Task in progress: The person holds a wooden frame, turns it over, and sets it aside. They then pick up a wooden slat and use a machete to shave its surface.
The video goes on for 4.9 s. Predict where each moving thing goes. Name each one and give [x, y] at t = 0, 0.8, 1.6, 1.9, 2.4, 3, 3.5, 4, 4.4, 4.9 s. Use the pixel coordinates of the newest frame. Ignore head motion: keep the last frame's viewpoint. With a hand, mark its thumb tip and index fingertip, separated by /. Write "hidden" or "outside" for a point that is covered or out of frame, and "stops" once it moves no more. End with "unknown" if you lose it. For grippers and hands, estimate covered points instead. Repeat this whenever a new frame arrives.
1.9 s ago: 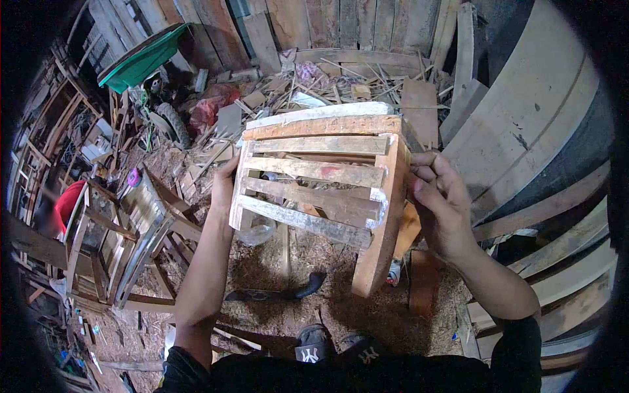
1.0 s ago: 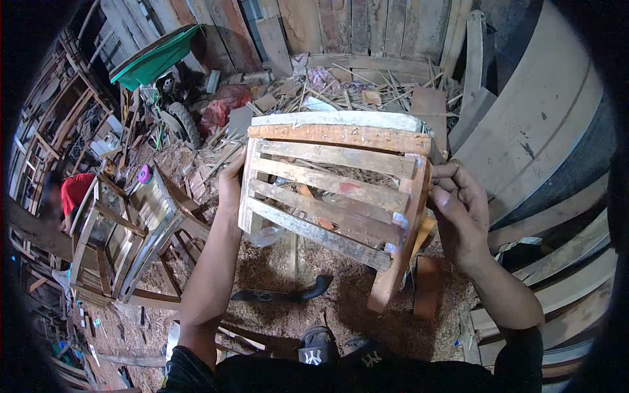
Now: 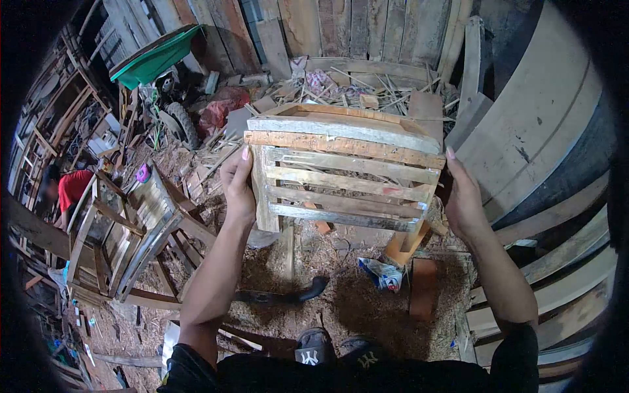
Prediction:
slatted wooden chair frame: [346, 177] [347, 177] [348, 184] [345, 186] [345, 188] [347, 187] [342, 183] [352, 189] stops
left hand: [245, 151]/[262, 149] [234, 152]/[252, 145] [237, 148]/[257, 144] [249, 151]/[262, 144] [250, 150]/[264, 145] [250, 150]/[265, 145] [258, 149]/[270, 154] [291, 194]/[287, 166] stops
right hand: [452, 146]/[429, 150] [462, 146]/[439, 148] [458, 154]/[435, 153] [422, 212]/[417, 166] [409, 227]/[409, 174] [411, 217]/[410, 175] [416, 207]/[413, 181] [419, 205]/[413, 183] stops

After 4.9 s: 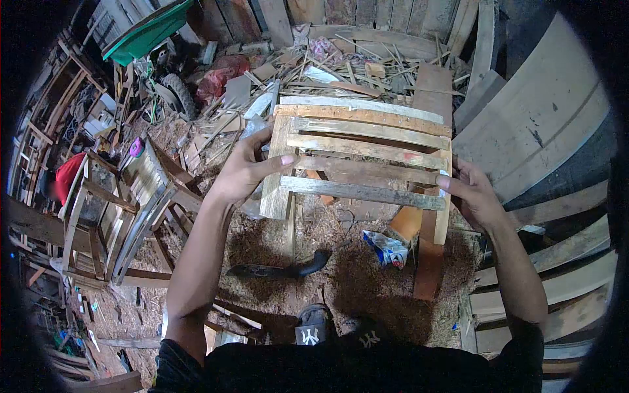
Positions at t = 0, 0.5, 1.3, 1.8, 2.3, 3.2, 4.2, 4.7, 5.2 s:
slatted wooden chair frame: [364, 157] [363, 159] [364, 160] [364, 165] [365, 185] [371, 181] [370, 173] stops
left hand: [295, 158]/[289, 130] [295, 156]/[291, 131] [293, 156]/[291, 132] [300, 165]/[290, 136] [317, 183]/[312, 170] [326, 177]/[323, 179] [329, 165]/[327, 165] [330, 168]/[329, 150] [331, 168]/[334, 154]
right hand: [440, 176]/[429, 155] [441, 174]/[428, 158] [441, 172]/[428, 160] [433, 185]/[427, 165] [418, 196]/[414, 188] [415, 186]/[412, 185] [417, 176]/[415, 179] [416, 175]/[418, 152] [415, 176]/[413, 161]

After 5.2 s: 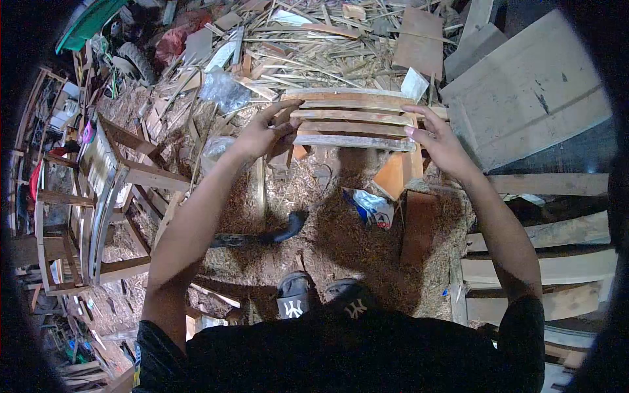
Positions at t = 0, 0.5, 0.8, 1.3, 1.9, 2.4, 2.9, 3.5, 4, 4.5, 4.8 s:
slatted wooden chair frame: [352, 122] [352, 123] [351, 122] [352, 123] [352, 121] [348, 124] [349, 124] [354, 128] [357, 144] [362, 155] [360, 158]
orange wooden block: [391, 174] [391, 174] [391, 174] [391, 174] [391, 174] [391, 174] [397, 177] [433, 191] [402, 190] [405, 199] [404, 203]
left hand: [299, 119]/[303, 101] [299, 120]/[301, 104] [298, 118]/[298, 99] [299, 121]/[301, 103] [294, 112]/[299, 99] [269, 121]/[285, 124] [275, 121]/[286, 128] [281, 121]/[298, 122] [281, 138]/[285, 149] [288, 149]/[293, 156] [286, 148]/[290, 159]
right hand: [407, 128]/[403, 109] [408, 127]/[404, 107] [408, 127]/[404, 107] [408, 129]/[404, 108] [411, 119]/[407, 101] [430, 141]/[428, 141] [411, 161]/[412, 159] [435, 180]/[435, 162] [416, 200]/[420, 176] [421, 210]/[421, 192] [422, 211]/[421, 193]

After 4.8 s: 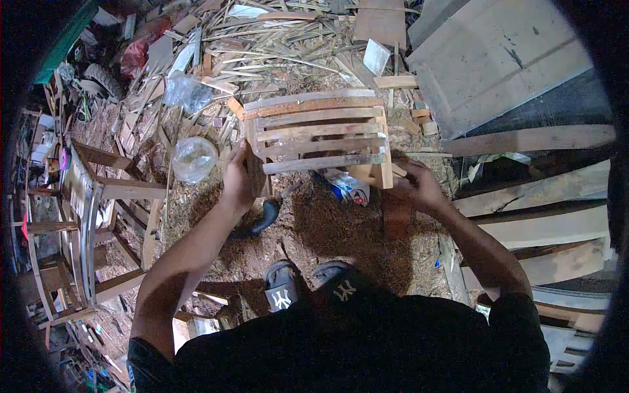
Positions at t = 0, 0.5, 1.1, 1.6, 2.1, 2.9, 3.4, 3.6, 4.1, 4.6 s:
slatted wooden chair frame: [318, 135] [314, 109] [312, 100] [315, 91] [314, 92] [315, 101] [314, 104] stops
orange wooden block: [371, 174] [372, 163] [371, 153] [372, 145] [367, 146] [365, 150] stops
left hand: [244, 137]/[249, 147] [236, 114]/[256, 112] [236, 100]/[255, 100] [241, 91]/[256, 89] [241, 94]/[254, 94] [241, 106]/[258, 109] [235, 108]/[243, 112] [211, 132]/[218, 135] [175, 223]/[177, 219] [194, 227]/[195, 221]
right hand: [396, 182]/[392, 163] [381, 176]/[386, 151] [377, 163]/[382, 150] [383, 152]/[390, 138] [377, 156]/[383, 138] [378, 160]/[384, 140] [382, 161]/[388, 141] [396, 160]/[399, 144] [336, 234]/[329, 211] [241, 191]/[241, 180]

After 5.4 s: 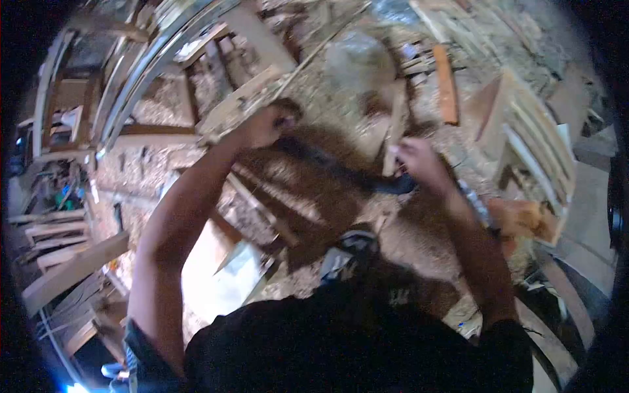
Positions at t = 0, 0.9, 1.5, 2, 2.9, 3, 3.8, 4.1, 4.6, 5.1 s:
thin wooden slat: hidden hidden hidden [376, 23] [373, 52] [370, 61] [442, 76] [555, 165] [547, 182] [547, 176]
left hand: [288, 124]/[293, 121] [309, 85]/[311, 78] [352, 22]/[352, 19] [352, 26]/[348, 27] [320, 32]/[329, 39] [319, 40]/[327, 43] [313, 31]/[330, 25] [511, 96]/[508, 96] [517, 122]/[508, 113] [518, 70]/[513, 95]
right hand: [392, 145]/[392, 148] [404, 128]/[400, 127] [406, 126]/[401, 126] [404, 127]/[400, 126] [420, 97]/[419, 90] [425, 92]/[422, 86] [537, 129]/[524, 125] [584, 203]/[581, 201] [573, 221]/[569, 221] [576, 216]/[567, 217]

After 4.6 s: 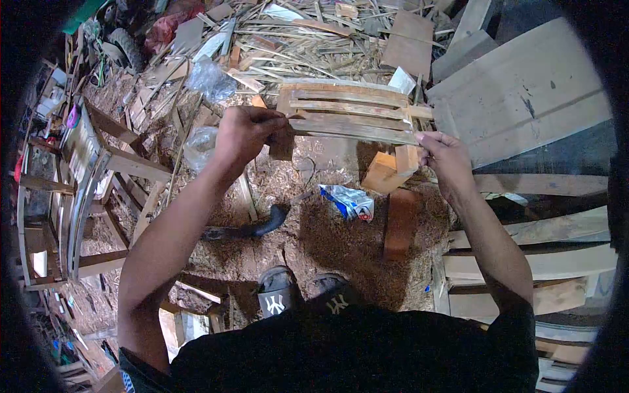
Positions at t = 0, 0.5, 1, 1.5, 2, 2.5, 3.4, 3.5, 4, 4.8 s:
thin wooden slat: [352, 132] [344, 128] [344, 128] [346, 127] [346, 127] [346, 128] [347, 130] [347, 130] [349, 122] [227, 102]
left hand: [282, 119]/[279, 118] [252, 89]/[270, 105] [245, 85]/[266, 106] [252, 85]/[268, 109] [258, 84]/[270, 111] [260, 86]/[273, 115] [280, 90]/[275, 116] [281, 88]/[276, 115] [281, 103]/[279, 114] [141, 126]/[152, 133]
right hand: [419, 133]/[418, 135] [419, 125]/[413, 135] [420, 127]/[415, 136] [421, 125]/[417, 140] [420, 126]/[413, 135] [421, 126]/[417, 140] [425, 127]/[415, 137] [423, 128]/[418, 140] [420, 130]/[416, 132] [326, 73]/[330, 93]

